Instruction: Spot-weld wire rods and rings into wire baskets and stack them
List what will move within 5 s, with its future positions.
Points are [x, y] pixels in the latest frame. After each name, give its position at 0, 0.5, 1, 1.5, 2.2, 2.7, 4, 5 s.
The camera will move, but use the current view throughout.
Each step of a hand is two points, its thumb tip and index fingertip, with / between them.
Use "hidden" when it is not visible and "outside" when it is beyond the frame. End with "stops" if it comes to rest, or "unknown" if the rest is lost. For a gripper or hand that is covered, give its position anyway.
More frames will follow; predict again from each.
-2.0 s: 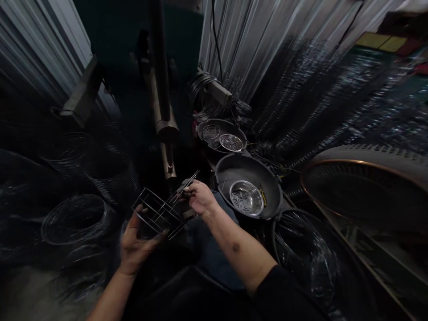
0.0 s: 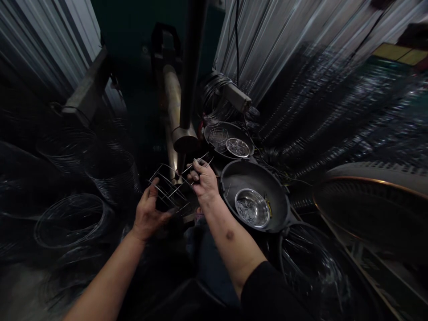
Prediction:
round wire basket: [169, 189] [170, 190] [168, 191] [168, 188] [169, 185] [170, 186] [174, 259] [183, 270]
bent wire rod: [192, 169] [193, 171] [190, 167] [189, 166] [188, 158] [189, 158] hidden hidden
left hand: [176, 205]/[159, 178] [178, 206]/[161, 181] [176, 207]/[158, 185] [176, 203]/[158, 181] [178, 201]/[157, 178] [176, 202]/[160, 180] [172, 226]/[174, 214] [169, 183]/[173, 182]
right hand: [193, 160]/[197, 163] [195, 160]/[198, 164] [189, 164]/[195, 166] [187, 161]/[192, 162] [184, 155]/[191, 159] [184, 156]/[191, 160] [189, 205]/[179, 199] [191, 180]/[187, 179]

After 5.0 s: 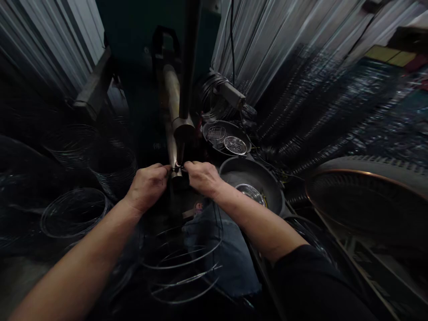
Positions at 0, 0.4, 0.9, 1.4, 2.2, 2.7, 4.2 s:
round wire basket: [182, 250] [183, 247] [183, 244] [185, 242] [187, 242] [187, 244] [171, 260]
left hand: [169, 172]/[172, 173] [169, 171]/[173, 168] [168, 170]/[172, 167] [168, 172]/[173, 168] [169, 171]/[167, 168] [169, 170]/[167, 168] [143, 244]/[155, 239]
right hand: [189, 171]/[186, 170] [187, 169]/[186, 169] [187, 168]/[185, 168] [186, 169]/[184, 169] [191, 168]/[190, 170] [190, 167]/[191, 171] [218, 258]/[208, 235]

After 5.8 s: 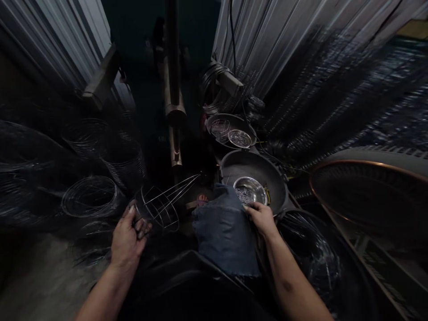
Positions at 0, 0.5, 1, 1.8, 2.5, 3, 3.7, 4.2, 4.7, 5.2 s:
round wire basket: [159, 205] [157, 201] [157, 191] [152, 175] [148, 171] [149, 182] [147, 215] [146, 208] [151, 200] [150, 199]
short metal pin: [245, 206] [182, 185] [180, 176] [176, 157] [178, 152] hidden hidden hidden hidden hidden
short metal pin: hidden hidden hidden hidden hidden hidden hidden hidden [249, 193] [217, 188]
left hand: [138, 207]/[138, 203] [141, 202]/[139, 196] [144, 193]/[140, 187] [142, 172]/[139, 175] [138, 165]/[134, 171] [134, 170]/[138, 173] [153, 251]/[158, 230] [152, 229]/[148, 206] [137, 196]/[134, 188] [141, 202]/[133, 193]
right hand: [240, 205]/[242, 206] [183, 188]/[185, 191] [179, 179]/[183, 183] [176, 156]/[180, 161] [181, 148]/[183, 151] [151, 219]/[151, 209] [207, 183]/[206, 179] unknown

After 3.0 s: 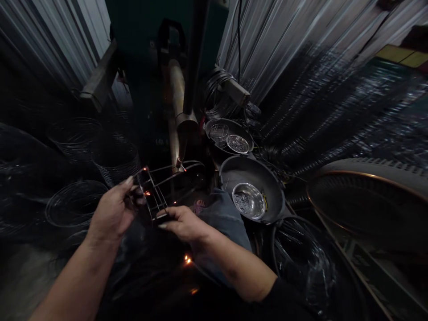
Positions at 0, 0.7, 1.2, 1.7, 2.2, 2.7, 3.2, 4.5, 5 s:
round wire basket: [152, 192] [149, 228] [148, 220] [155, 212] [153, 210] [150, 206] [149, 196] [146, 185] [144, 185]
short metal pin: hidden hidden hidden [250, 200] [222, 198] [190, 188] [185, 182] [182, 160] [181, 159]
left hand: [137, 179]/[141, 182] [155, 270]/[161, 245] [155, 245]/[149, 217] [140, 209]/[136, 198] [143, 214]/[134, 203] [144, 217]/[131, 204] [139, 206]/[127, 196] [136, 181]/[131, 175] [135, 179]/[131, 172]
right hand: [155, 234]/[154, 221] [213, 192]/[210, 187] unknown

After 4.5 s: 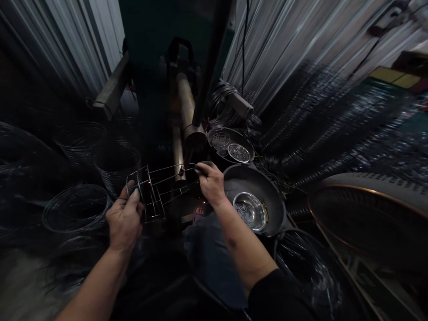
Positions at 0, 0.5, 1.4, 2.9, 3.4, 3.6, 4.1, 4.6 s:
round wire basket: hidden hidden hidden [9, 267] [10, 249] [10, 252] outside outside
right hand: [200, 170]/[194, 168] [198, 168]/[190, 165] [192, 169]/[188, 163] [176, 254]/[175, 248] unknown

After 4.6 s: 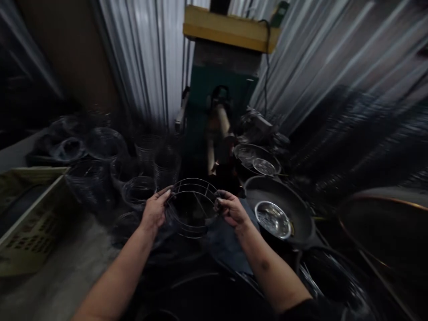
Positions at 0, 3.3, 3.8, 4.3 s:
bent wire rod: hidden [323, 232] [334, 244] [319, 207]
right hand: [217, 199]/[217, 193] [336, 243]/[325, 234] [347, 250]/[345, 250] [328, 209]/[335, 213]

